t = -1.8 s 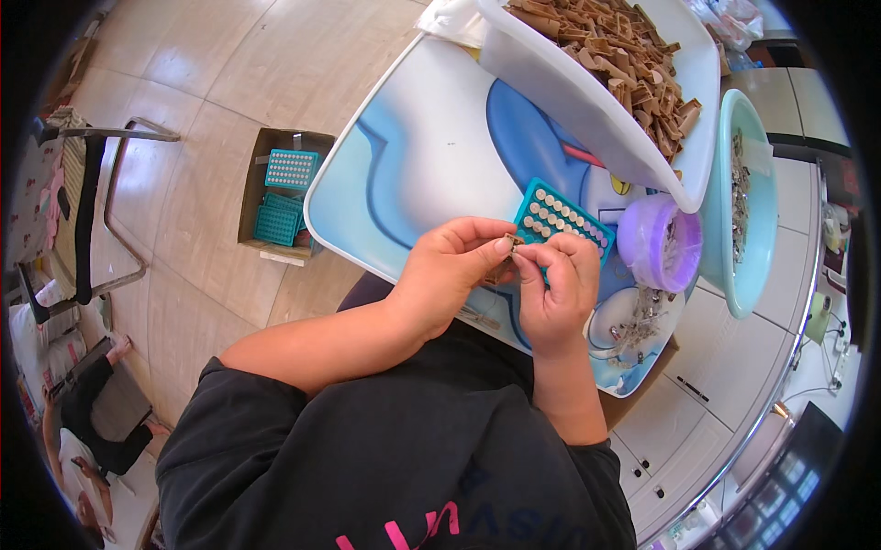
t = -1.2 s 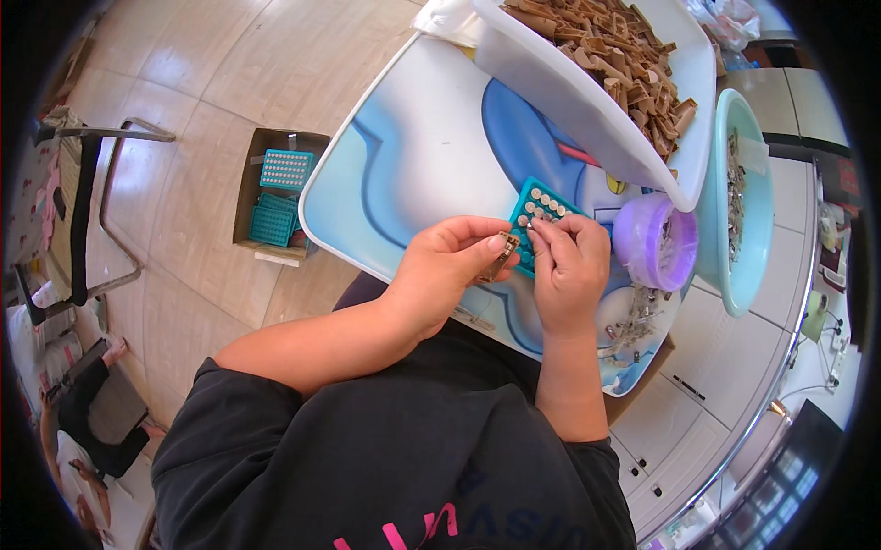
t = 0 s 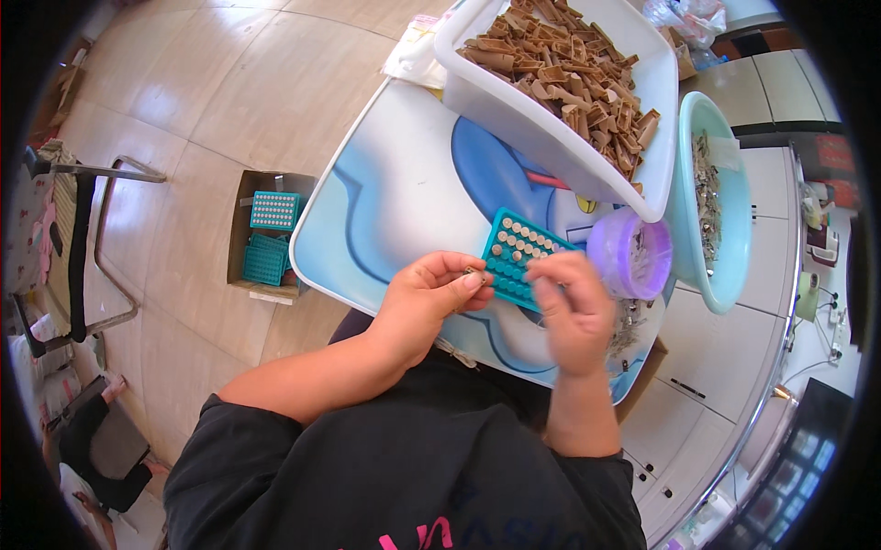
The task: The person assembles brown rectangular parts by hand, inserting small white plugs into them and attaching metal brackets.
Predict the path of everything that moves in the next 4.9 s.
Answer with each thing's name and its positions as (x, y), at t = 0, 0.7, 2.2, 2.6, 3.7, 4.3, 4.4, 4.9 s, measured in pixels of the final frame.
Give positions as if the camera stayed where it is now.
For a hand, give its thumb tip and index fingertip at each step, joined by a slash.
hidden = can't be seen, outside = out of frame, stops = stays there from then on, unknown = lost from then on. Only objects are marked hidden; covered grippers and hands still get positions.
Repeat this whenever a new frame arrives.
brown plastic case with wired LED: (463, 279) (460, 278) (457, 275) (454, 278) hidden (488, 333) (494, 336) (515, 349)
handful of brown plastic parts: hidden (601, 109) (588, 93) (428, 176) (429, 151) stops
brown plastic cover: hidden hidden hidden hidden (462, 213) (563, 330) (562, 333) (553, 360)
left hand: (475, 275)/(481, 265) (472, 274)/(480, 267) (473, 269)/(482, 264) (474, 269)/(482, 264) (469, 277)/(479, 275) (503, 305)/(514, 303) (509, 309)/(519, 307) (514, 309)/(537, 323)
right hand: (532, 287)/(535, 268) (592, 129)/(595, 77) (587, 65)/(573, 36) (418, 174)/(413, 149) (471, 230)/(470, 196) (548, 338)/(570, 320) (547, 345)/(572, 322) (528, 377)/(574, 340)

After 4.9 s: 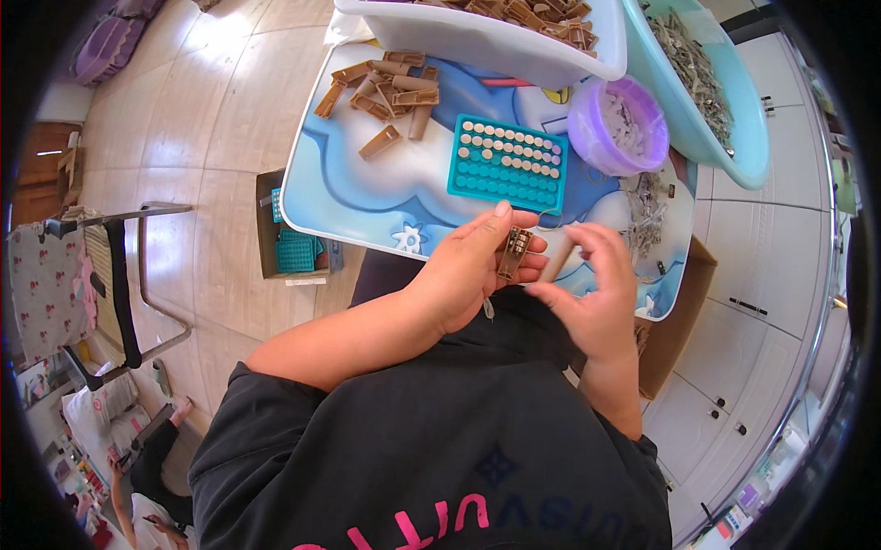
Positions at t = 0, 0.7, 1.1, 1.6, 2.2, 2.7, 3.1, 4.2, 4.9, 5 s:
brown plastic case with wired LED: (513, 253) (517, 254) (525, 253) (551, 264) (524, 254) (513, 250) (516, 250) stops
brown plastic cover: (557, 257) (523, 257) (531, 252) (554, 263) (525, 254) (514, 250) (517, 250) stops
left hand: (498, 208)/(533, 222) (513, 220)/(544, 221) (535, 266)/(540, 219) (534, 280)/(537, 254) (525, 236)/(542, 239) (516, 234)/(533, 226) (515, 228)/(534, 225) (514, 227)/(535, 233) stops
right hand: (537, 283)/(575, 229) (508, 288)/(539, 229) (522, 285)/(547, 232) (575, 273)/(568, 247) (627, 171)/(634, 150) (613, 122)/(611, 117) (613, 124)/(615, 120) (560, 252)/(556, 235) (545, 250)/(553, 246) (542, 250)/(551, 246)

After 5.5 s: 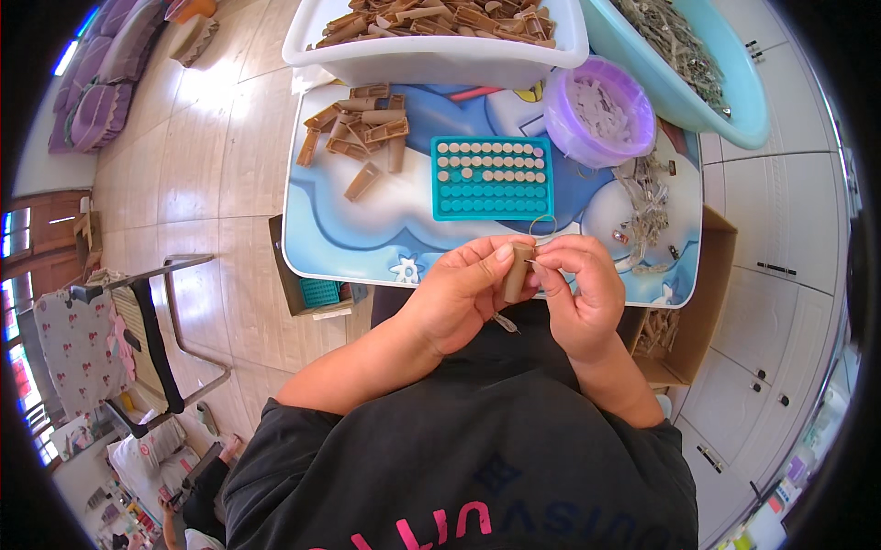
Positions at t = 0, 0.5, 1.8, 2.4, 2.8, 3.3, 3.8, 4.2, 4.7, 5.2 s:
brown plastic case with wired LED: (516, 272) (521, 273) (626, 252) hidden hidden hidden hidden hidden hidden hidden
brown plastic cover: (518, 272) (522, 273) (626, 252) hidden hidden hidden hidden hidden hidden hidden
open brown plastic case: hidden hidden hidden hidden (402, 119) (428, 213) (465, 229) (467, 236) (470, 239) (475, 241)
tangle of LED wires with metal contacts: (646, 210) (646, 210) (646, 210) (646, 210) (646, 210) (646, 210) (646, 210) (646, 210) (676, 205) (654, 212)
left hand: (507, 244)/(534, 242) (514, 241)/(536, 242) (483, 231)/(486, 207) (389, 139)/(378, 115) (397, 126)/(396, 109) (428, 226)/(434, 186) (473, 229)/(490, 220) (483, 232)/(496, 227) (484, 237)/(499, 234) (490, 238)/(503, 235)
right hand: (540, 265)/(548, 258) (543, 259)/(550, 255) (639, 284)/(635, 261) (706, 324)/(703, 327) (575, 241)/(584, 228) (629, 209)/(630, 185) (693, 203)/(694, 202) (665, 265)/(673, 258) (733, 227)/(749, 220) (675, 228)/(684, 219)

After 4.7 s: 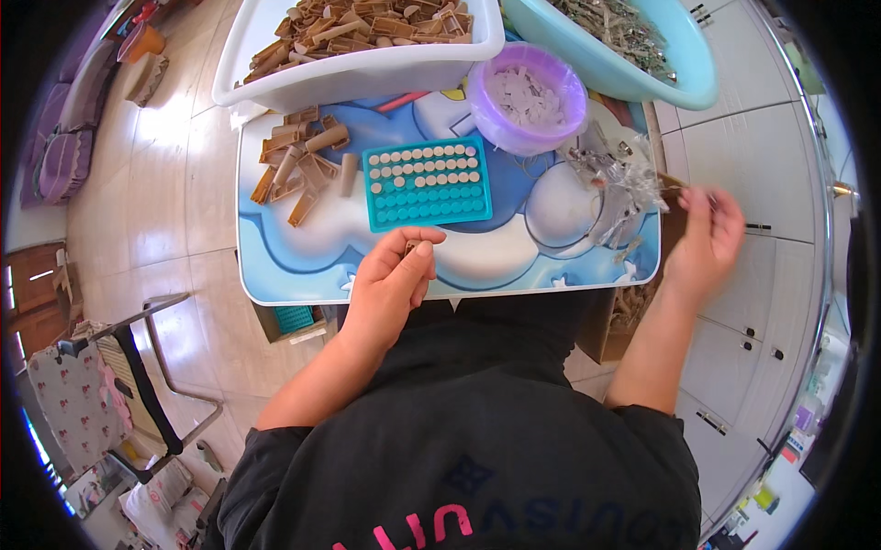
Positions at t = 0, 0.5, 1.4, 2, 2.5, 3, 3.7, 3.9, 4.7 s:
open brown plastic case: (410, 249) (416, 250) (414, 248) (416, 249) (417, 248) (411, 260) (617, 152) (604, 144) (599, 141)
tangle of LED wires with metal contacts: (619, 179) (601, 189) (638, 165) (585, 166) (620, 136) (624, 144) (645, 174) (642, 150) (634, 148)
left hand: (422, 245)/(439, 239) (429, 245)/(443, 239) (427, 244)/(441, 239) (429, 244)/(443, 238) (429, 244)/(443, 238) (436, 252)/(439, 254) (640, 178)/(621, 140) (641, 167)/(632, 132) (623, 164)/(617, 139)
right hand: (687, 191)/(703, 180) (627, 202)/(634, 191) (714, 146)/(696, 140) (606, 154)/(615, 127) (660, 118)/(656, 110) (692, 118)/(685, 110) (698, 166)/(679, 139) (696, 159)/(697, 124) (681, 151)/(682, 134)

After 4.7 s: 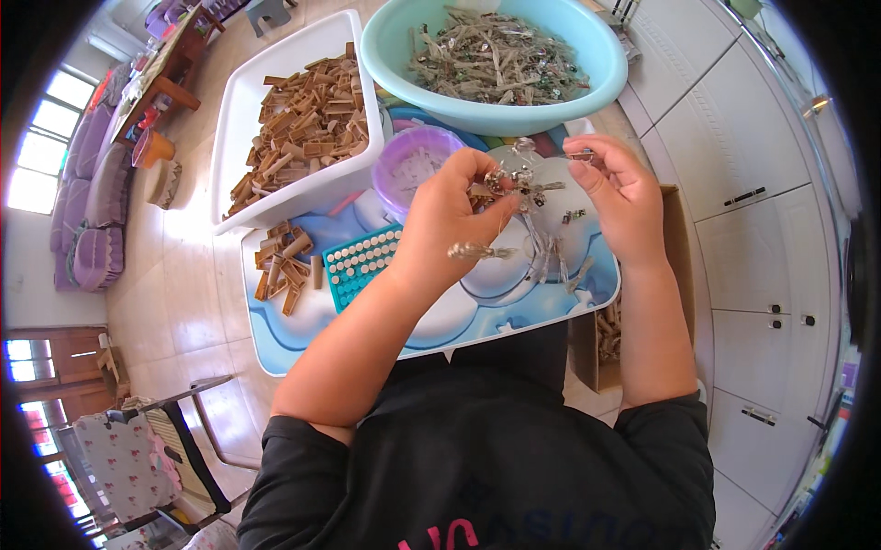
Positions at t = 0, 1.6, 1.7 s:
tangle of LED wires with metal contacts: (522, 186) (534, 219) (535, 219)
left hand: (515, 205)/(501, 185) (524, 189)/(522, 171) (522, 187)/(522, 172)
right hand: (570, 166)/(571, 148) (564, 166)/(564, 160) (559, 171)/(562, 163)

